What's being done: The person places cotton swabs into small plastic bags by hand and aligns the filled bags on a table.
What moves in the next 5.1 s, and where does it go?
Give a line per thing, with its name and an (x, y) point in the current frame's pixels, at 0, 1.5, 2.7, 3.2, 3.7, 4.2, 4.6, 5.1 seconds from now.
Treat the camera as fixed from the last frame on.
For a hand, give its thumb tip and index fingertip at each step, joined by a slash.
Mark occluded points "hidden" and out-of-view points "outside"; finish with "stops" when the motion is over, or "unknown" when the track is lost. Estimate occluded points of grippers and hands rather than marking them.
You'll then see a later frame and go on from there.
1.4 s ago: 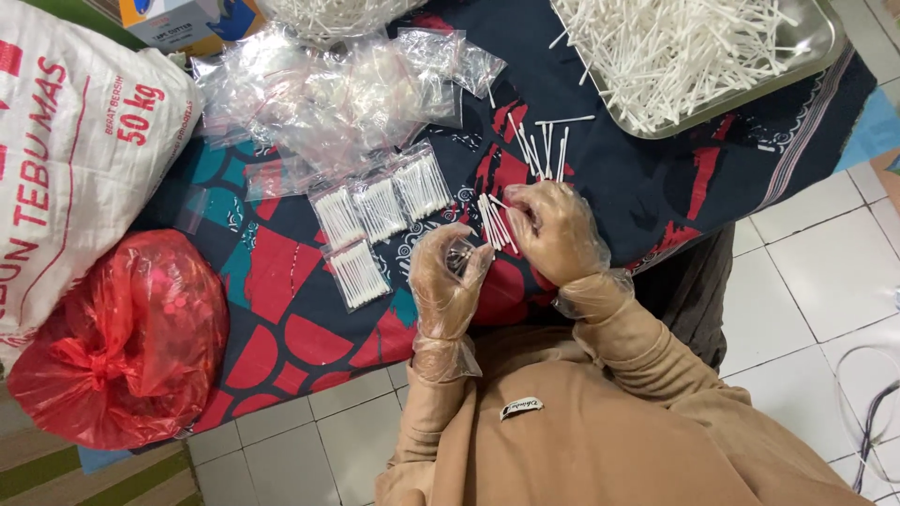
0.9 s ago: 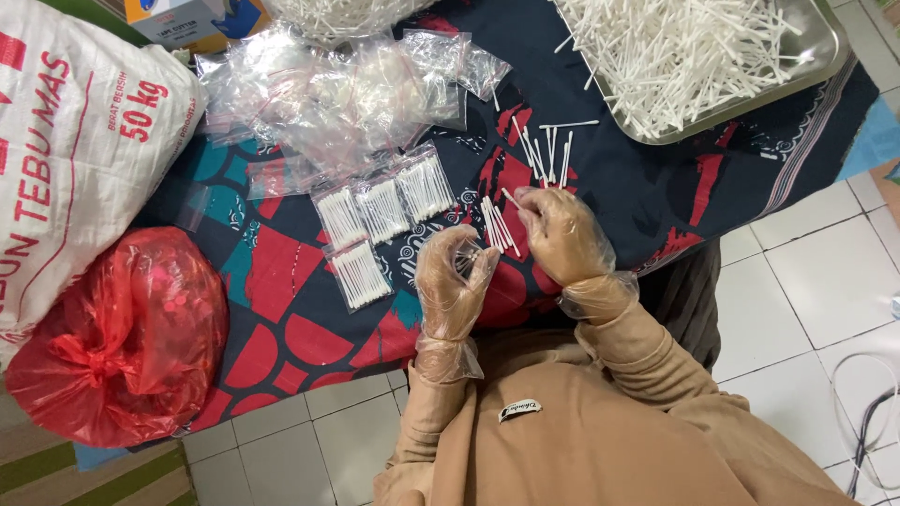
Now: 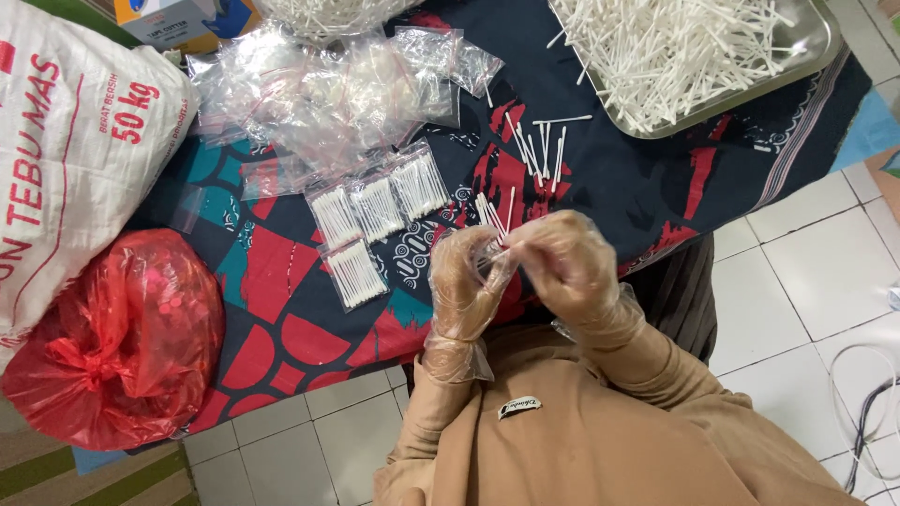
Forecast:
small clear plastic bag: (487, 260) (486, 262) (460, 262) (476, 270) (445, 263) (466, 261) (486, 267) (457, 265)
white cotton swab: hidden hidden hidden hidden (491, 205) (525, 189) (496, 263) hidden
left hand: (516, 252)/(494, 232) (514, 258)/(493, 230) (489, 253)/(461, 241) (507, 262)/(486, 241) (474, 250)/(449, 243) (501, 255)/(468, 240) (518, 265)/(491, 237) (499, 258)/(466, 241)
right hand: (507, 244)/(510, 246) (507, 244)/(507, 245) (535, 193)/(532, 167) (482, 260)/(479, 258) (496, 216)/(500, 210) (520, 198)/(515, 166) (496, 259)/(503, 247) (495, 220)/(486, 210)

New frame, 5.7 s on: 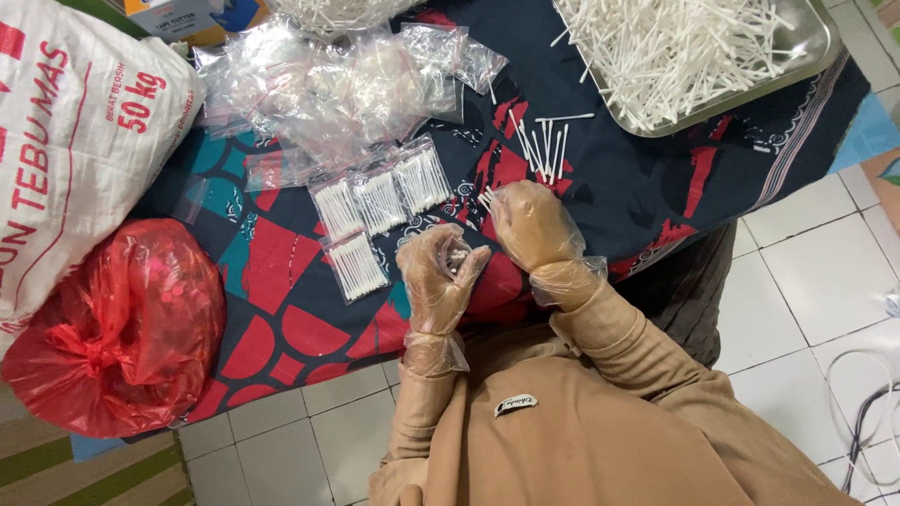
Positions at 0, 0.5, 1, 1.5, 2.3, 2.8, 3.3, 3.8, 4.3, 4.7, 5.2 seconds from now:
small clear plastic bag: (454, 259) (474, 259) (484, 265) (460, 255) (484, 257) (474, 253) (464, 253) (472, 255) (488, 258) (467, 259) (457, 258)
white cotton swab: (492, 197) (537, 221) hidden hidden hidden hidden hidden hidden hidden hidden hidden
white cotton swab: hidden hidden hidden (494, 197) (515, 239) hidden hidden hidden hidden hidden hidden
white cotton swab: hidden hidden hidden hidden (502, 202) (502, 202) (488, 204) (517, 224) (503, 253) hidden hidden
white cotton swab: hidden (501, 213) (501, 213) (501, 213) (501, 213) (501, 213) (501, 213) (501, 213) (501, 213) (501, 213) (480, 221)
left hand: (490, 248)/(461, 233) (506, 249)/(478, 233) (513, 266)/(495, 238) (490, 246)/(465, 233) (518, 254)/(493, 234) (504, 247)/(482, 230) (491, 243)/(471, 231) (500, 245)/(478, 232) (512, 253)/(496, 237) (497, 249)/(476, 234) (485, 248)/(464, 236)
right hand: (494, 206)/(503, 204) (536, 192)/(528, 174) (492, 258)/(485, 255) (501, 203)/(509, 199) (534, 218)/(542, 215) (512, 209)/(502, 203) (504, 224)/(510, 213) (514, 206)/(514, 177) (507, 237)/(513, 230) (502, 219)/(492, 215) (488, 227)/(487, 221)

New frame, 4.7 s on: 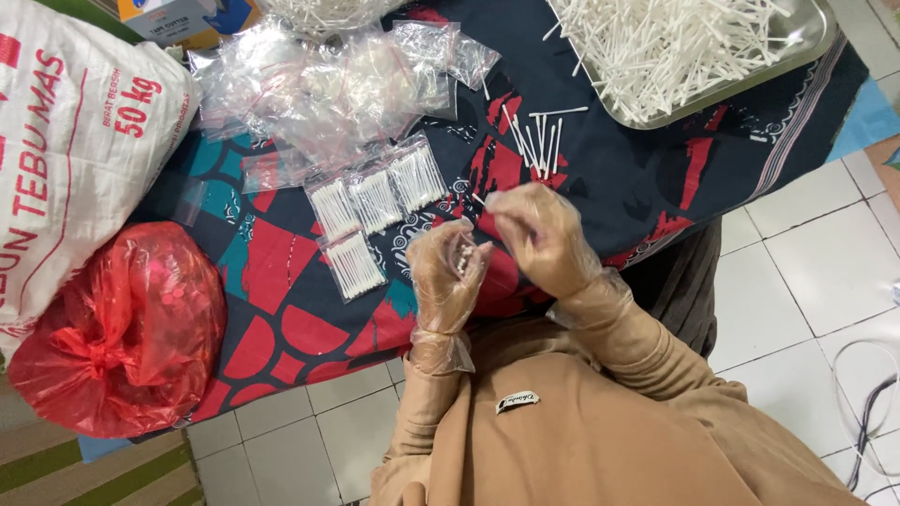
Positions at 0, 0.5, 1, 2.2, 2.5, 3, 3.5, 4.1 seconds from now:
small clear plastic bag: (461, 254) (451, 254) (472, 256) (471, 230) (489, 235) (479, 231) (473, 237) (484, 239)
white cotton swab: (480, 200) (471, 216) (475, 249) hidden hidden hidden hidden hidden
left hand: (490, 245)/(470, 229) (479, 243)/(457, 232) (499, 246)/(481, 230) (481, 252)/(475, 243) (495, 256)/(491, 235) (483, 246)/(483, 256) (480, 255)/(470, 268) (492, 250)/(488, 253)
right hand: (494, 214)/(484, 210) (483, 222)/(483, 217) (476, 244)/(480, 234) (487, 248)/(490, 246) (487, 264)/(495, 255) (479, 263)/(495, 255) (489, 259)/(498, 250) (493, 247)/(504, 251)

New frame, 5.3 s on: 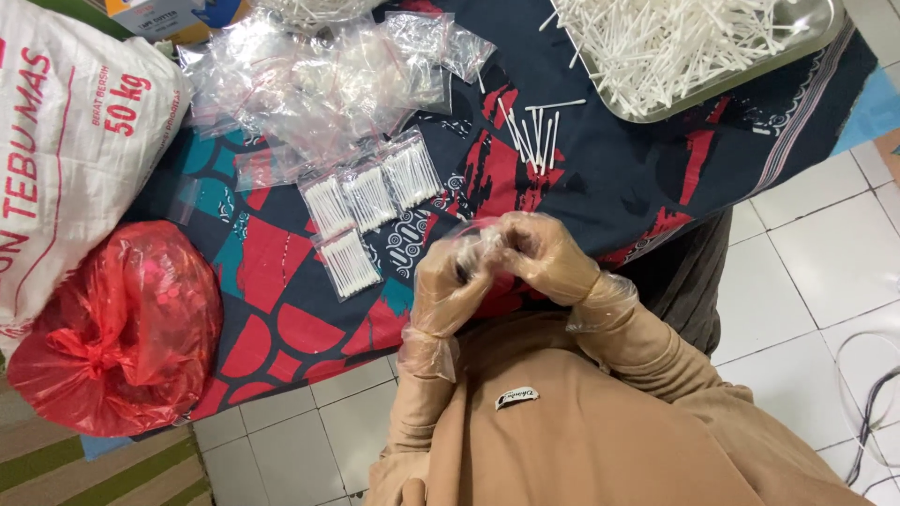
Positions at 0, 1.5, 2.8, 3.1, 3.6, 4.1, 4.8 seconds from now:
small clear plastic bag: (482, 247) (472, 259) (464, 241) (464, 243) (465, 245) (483, 253) (495, 258)
small bunch of cotton swabs: (537, 139) (537, 139) (516, 193) stops
white cotton swab: hidden hidden hidden hidden (534, 205) (518, 240) (494, 269)
left hand: (494, 256)/(476, 265) (491, 252)/(501, 217) (483, 227)/(489, 208) (478, 229)/(487, 209) (480, 233)/(486, 212) (496, 237)/(502, 211) (503, 240)/(511, 203)
right hand: (487, 250)/(495, 254) (487, 253)/(482, 248) (535, 219)/(512, 207) (534, 218)/(539, 193) (545, 210)/(549, 205) (547, 228)/(546, 232) (512, 260)/(499, 260)

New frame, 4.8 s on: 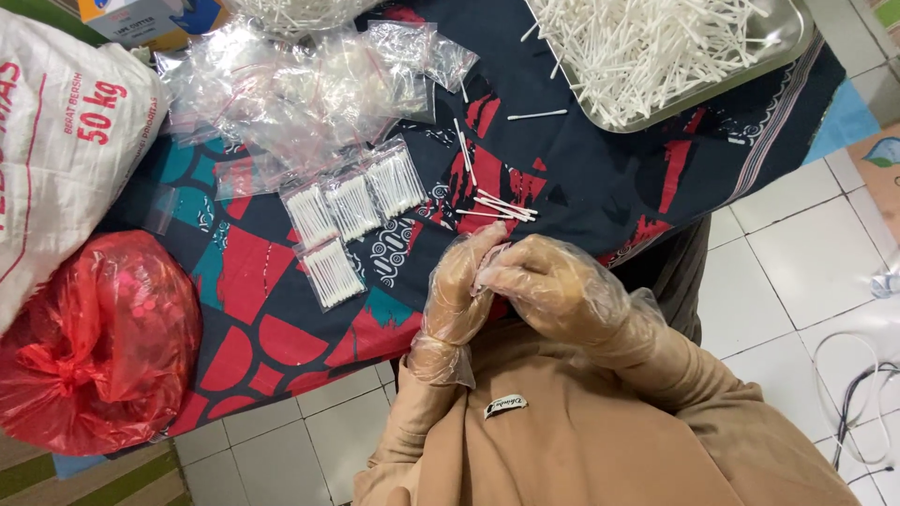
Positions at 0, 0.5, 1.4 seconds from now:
small clear plastic bag: (482, 271) (455, 266) (459, 268)
white cotton swab: hidden (505, 207) (488, 267)
left hand: (490, 253)/(497, 216) (468, 251)/(476, 225) (472, 254)/(482, 228)
right hand: (499, 275)/(485, 275) (521, 213)/(517, 210) (511, 263)/(520, 267)

